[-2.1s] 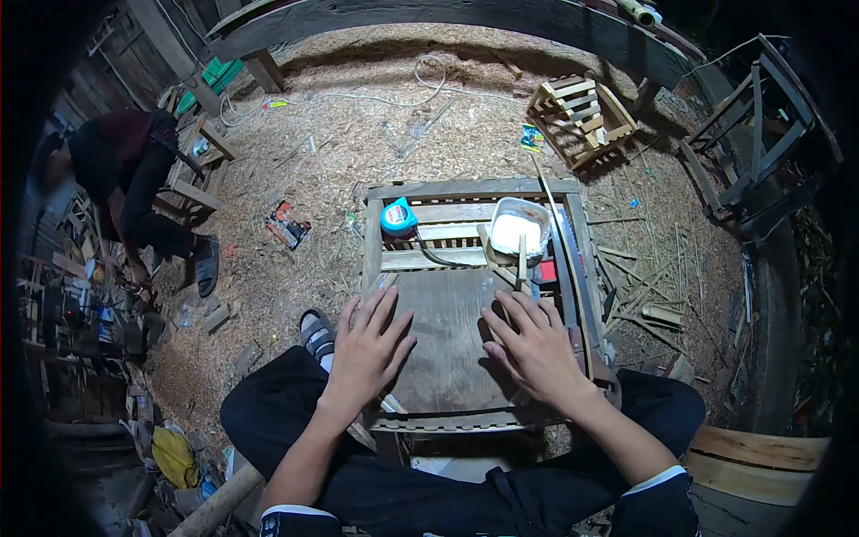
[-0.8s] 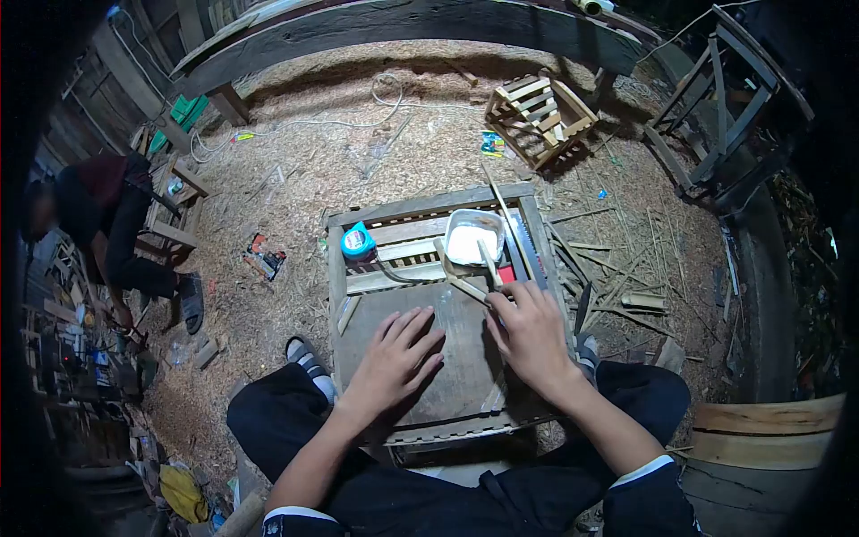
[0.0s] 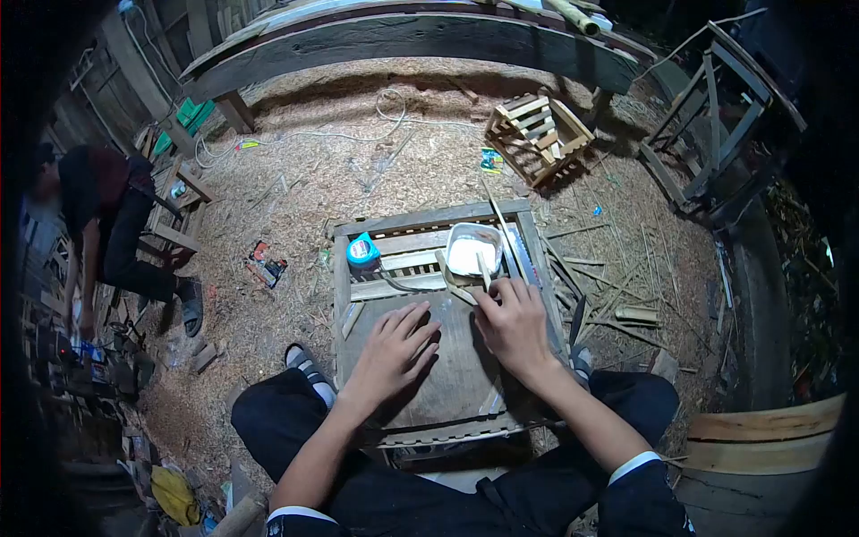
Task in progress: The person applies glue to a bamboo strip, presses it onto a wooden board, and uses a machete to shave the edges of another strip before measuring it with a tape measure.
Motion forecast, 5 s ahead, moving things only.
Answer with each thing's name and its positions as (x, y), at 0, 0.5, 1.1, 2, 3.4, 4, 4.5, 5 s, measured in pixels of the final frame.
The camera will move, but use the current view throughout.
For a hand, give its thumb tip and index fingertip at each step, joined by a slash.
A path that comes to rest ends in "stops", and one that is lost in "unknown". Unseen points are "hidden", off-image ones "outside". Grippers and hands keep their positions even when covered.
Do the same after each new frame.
long thin bamboo strip: (521, 271) (521, 271) (521, 271) (526, 259) (482, 317) (485, 298) (480, 306) (495, 318)
hand saw with brown handle: (525, 268) (525, 268) (525, 268) (525, 268) (525, 268) (525, 268) (532, 311) (535, 296)
left hand: (434, 347)/(437, 321) (402, 317)/(403, 289) (395, 321)/(397, 294) (421, 365)/(441, 339) (484, 377)/(479, 340) (501, 364)/(496, 338) (469, 367)/(463, 343) (468, 382)/(475, 370)
right hand: (482, 310)/(480, 293) (426, 286)/(449, 292) (421, 286)/(445, 291) (569, 311)/(576, 299) (526, 399)/(526, 368) (542, 386)/(554, 348) (529, 392)/(551, 333) (528, 369)/(553, 311)

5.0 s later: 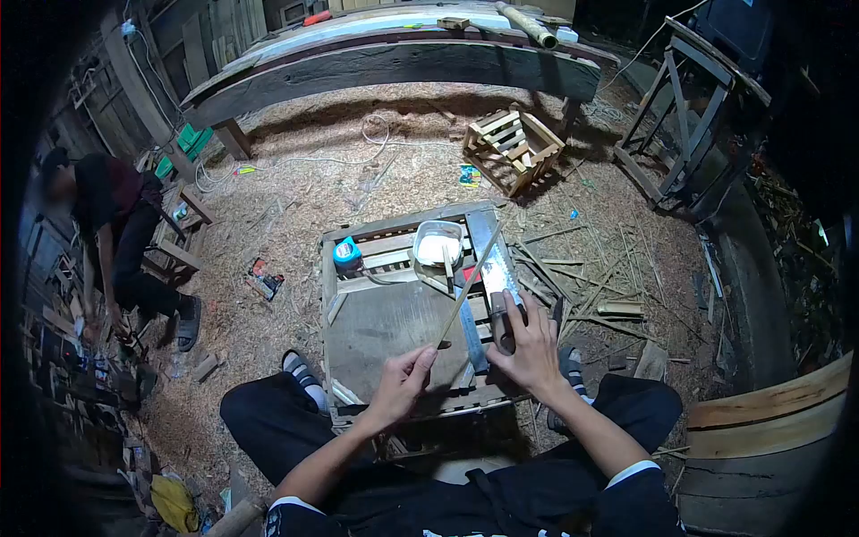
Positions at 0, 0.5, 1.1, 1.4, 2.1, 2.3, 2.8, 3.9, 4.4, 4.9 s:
long thin bamboo strip: (459, 298) (474, 316) (484, 321) (486, 336) (485, 342) (494, 329) (499, 337) (550, 279) (574, 300) (559, 303)
dark-bladed machete: (557, 320) hidden hidden hidden hidden hidden hidden hidden (557, 337) (544, 343)
left hand: (432, 349)/(441, 343) (439, 355)/(451, 343) (417, 345)/(416, 337) (417, 347)/(415, 333) (426, 356)/(416, 343) (428, 352)/(414, 343) (430, 358)/(423, 348) (506, 340)/(537, 305) (561, 306)/(579, 298) (537, 307)/(556, 300)
right hand: (494, 346)/(509, 288) (488, 335)/(483, 306) (546, 301)/(538, 290) (497, 341)/(494, 323) (484, 344)/(488, 329) (497, 334)/(501, 317) (503, 343)/(505, 331) (579, 302)/(588, 285) (565, 347)/(575, 341) (547, 354)/(563, 344)

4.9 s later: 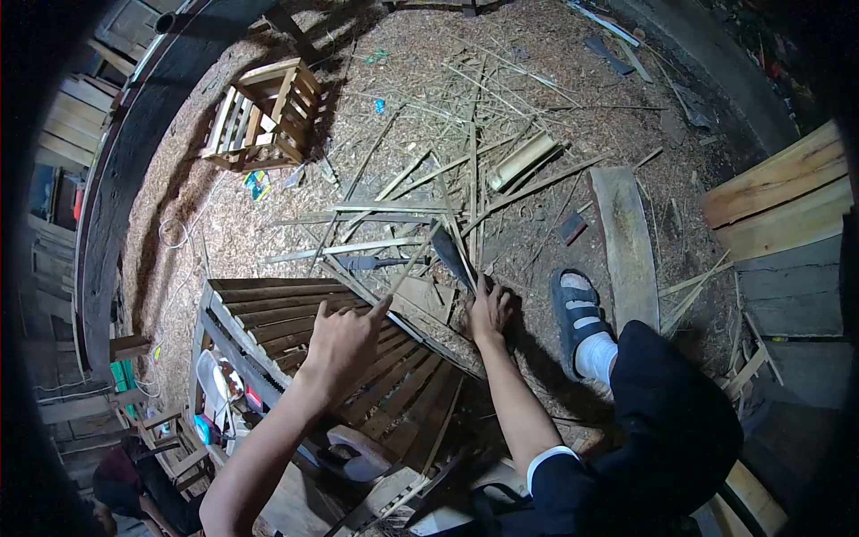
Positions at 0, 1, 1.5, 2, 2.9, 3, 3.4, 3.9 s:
long thin bamboo strip: (400, 278) (383, 266) (257, 358) (256, 414) (220, 425) (224, 419) (262, 388) (303, 478)
dark-bladed machete: (467, 273) (444, 258) (423, 248) (357, 318) (228, 450) (235, 459) (277, 437) (315, 338)
left hand: (364, 329)/(385, 288) (356, 321)/(369, 272) (284, 433)/(254, 397) (308, 494)/(286, 461) (289, 505)/(291, 484) (288, 498)/(294, 481) (317, 490)/(335, 485) (346, 536)/outside
right hand: (472, 297)/(481, 268) (440, 258)/(446, 253) (423, 276)/(447, 239) (418, 366)/(383, 318) (318, 493)/(293, 469) (322, 495)/(299, 476) (361, 451)/(363, 442) (415, 336)/(409, 335)

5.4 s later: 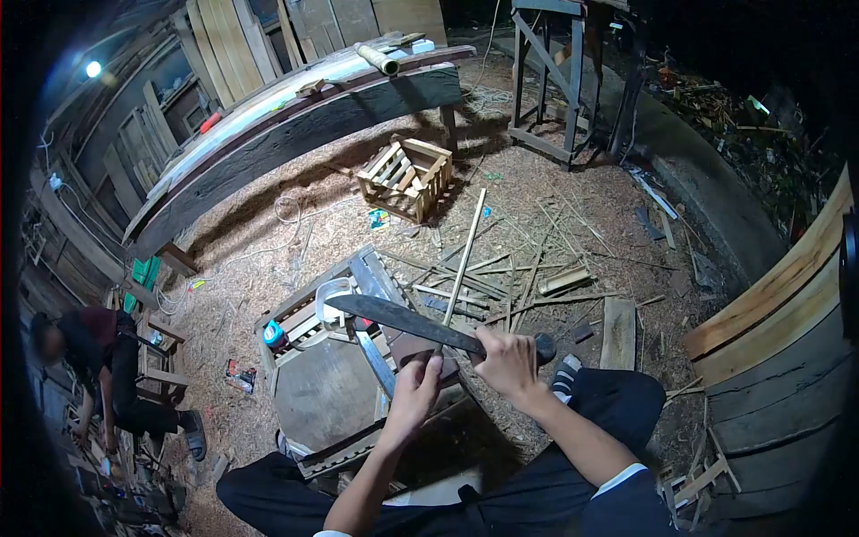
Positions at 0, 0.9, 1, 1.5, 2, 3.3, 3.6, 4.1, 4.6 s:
long thin bamboo strip: (459, 279) (444, 300) (443, 320) (425, 355) (429, 308) (440, 325) (435, 323) (449, 331) (441, 335)
dark-bladed machete: (432, 330) (434, 318) (449, 298) (531, 235) (466, 282) (434, 325) (424, 332) (458, 281) (450, 287)
left hand: (438, 353)/(442, 369) (431, 366)/(431, 376) (431, 380)/(432, 389) (401, 435)/(404, 444) (417, 377)/(425, 389) (427, 400)/(422, 399) (422, 395)/(420, 396) (427, 402)/(424, 406) (420, 407)/(416, 406)
right hand: (471, 348)/(478, 333) (480, 305)/(482, 308) (491, 295)/(492, 298) (538, 262)/(542, 267) (491, 309)/(498, 309) (474, 329)/(479, 326) (453, 347)/(468, 336) (466, 302)/(500, 311) (460, 306)/(497, 318)

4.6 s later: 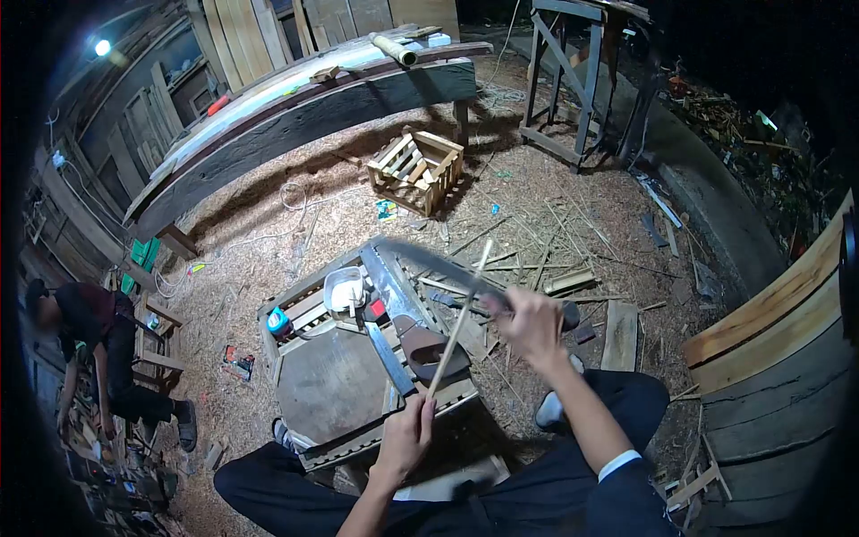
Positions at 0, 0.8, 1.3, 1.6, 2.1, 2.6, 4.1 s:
long thin bamboo strip: (456, 329) (456, 332) (452, 323) (455, 316) (454, 312) (451, 331) (455, 348)
dark-bladed machete: (470, 281) (458, 312) (455, 305) (444, 326) (436, 335) (463, 291) (452, 322)
left hand: (432, 401)/(428, 400) (433, 407)/(430, 408) (432, 397)/(431, 392) (437, 382)/(438, 378) (435, 375)/(435, 380) (430, 391)/(432, 402) (434, 410)/(433, 415)
right hand: (481, 300)/(514, 315) (476, 332)/(509, 330) (468, 326)/(504, 324) (460, 344)/(494, 338) (454, 352)/(487, 344) (474, 318)/(499, 324) (470, 338)/(502, 346)

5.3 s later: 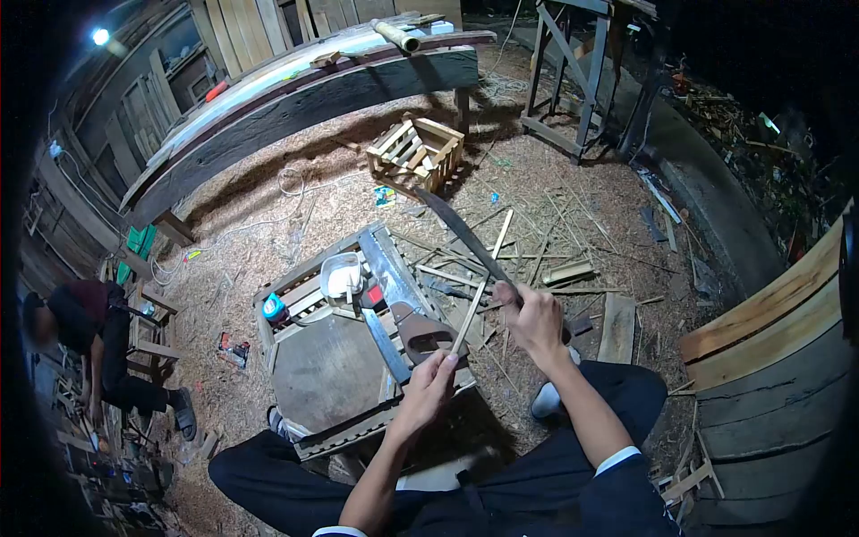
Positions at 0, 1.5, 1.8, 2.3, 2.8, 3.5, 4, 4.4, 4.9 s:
long thin bamboo strip: (478, 294) (462, 322) (466, 335) (446, 304) (432, 317) (359, 284) (446, 241) (447, 255) (464, 295)
dark-bladed machete: (486, 259) (483, 254) (504, 228) (528, 238) (522, 248) (509, 269) (458, 265) (425, 309) (507, 245)
left hand: (452, 350)/(454, 368) (431, 390)/(425, 400) (430, 397)/(425, 411) (404, 367)/(405, 381) (367, 349)/(348, 351) (430, 293)/(450, 296) (435, 324)/(451, 328) (423, 340)/(434, 366) (430, 378)/(433, 398)
right hand: (492, 288)/(512, 309) (498, 277)/(519, 299) (517, 265)/(530, 294) (529, 259)/(532, 268) (496, 281)/(496, 296) (481, 306)/(483, 314) (475, 306)/(487, 309) (447, 334)/(475, 326) (519, 276)/(527, 296)

